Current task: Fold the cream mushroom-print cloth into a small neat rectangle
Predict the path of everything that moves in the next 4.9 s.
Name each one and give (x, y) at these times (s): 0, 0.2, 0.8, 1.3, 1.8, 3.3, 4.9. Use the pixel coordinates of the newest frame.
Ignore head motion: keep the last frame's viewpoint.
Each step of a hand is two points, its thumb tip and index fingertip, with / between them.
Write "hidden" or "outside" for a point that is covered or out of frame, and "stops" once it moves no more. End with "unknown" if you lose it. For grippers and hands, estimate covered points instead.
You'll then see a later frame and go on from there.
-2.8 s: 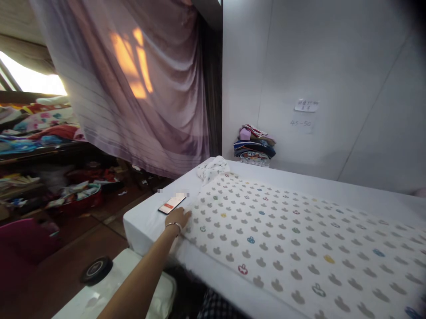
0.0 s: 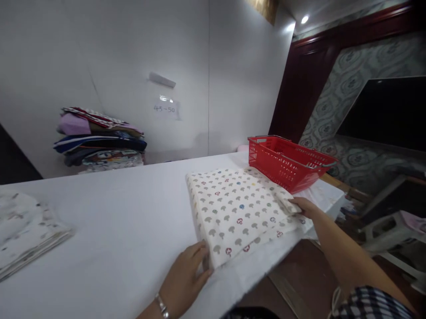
cream mushroom-print cloth: (238, 208) (237, 204) (236, 207) (236, 207) (236, 203) (139, 126) (157, 246)
left hand: (206, 269)/(209, 250) (226, 267)/(227, 242) (202, 265)/(214, 254) (199, 265)/(207, 253) (198, 264)/(202, 253) outside outside
right hand: (287, 202)/(287, 202) (291, 192)/(290, 191) (300, 205)/(303, 204) (301, 213)/(304, 211) (301, 211)/(307, 210) (216, 109)/(218, 104) unknown

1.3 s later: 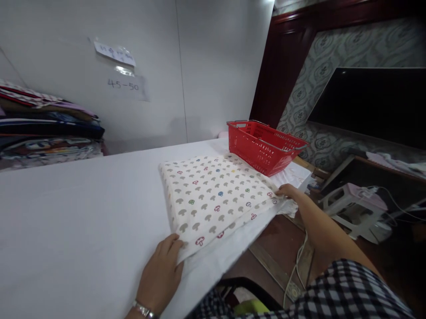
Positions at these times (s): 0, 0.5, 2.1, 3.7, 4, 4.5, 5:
cream mushroom-print cloth: (216, 195) (215, 192) (61, 101) (122, 246) (117, 247) (109, 250) (97, 267)
right hand: (276, 194)/(278, 192) (276, 192)/(281, 191) (183, 84)/(186, 79) unknown

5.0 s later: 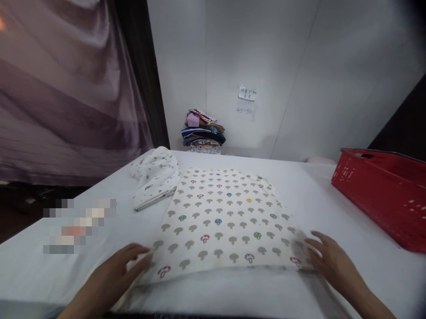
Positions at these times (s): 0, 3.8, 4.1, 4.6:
cream mushroom-print cloth: (225, 217) (230, 205) stops
right hand: (305, 249)/(302, 243) (241, 189)/(237, 187) (239, 182)/(235, 184) (236, 183)/(234, 181)

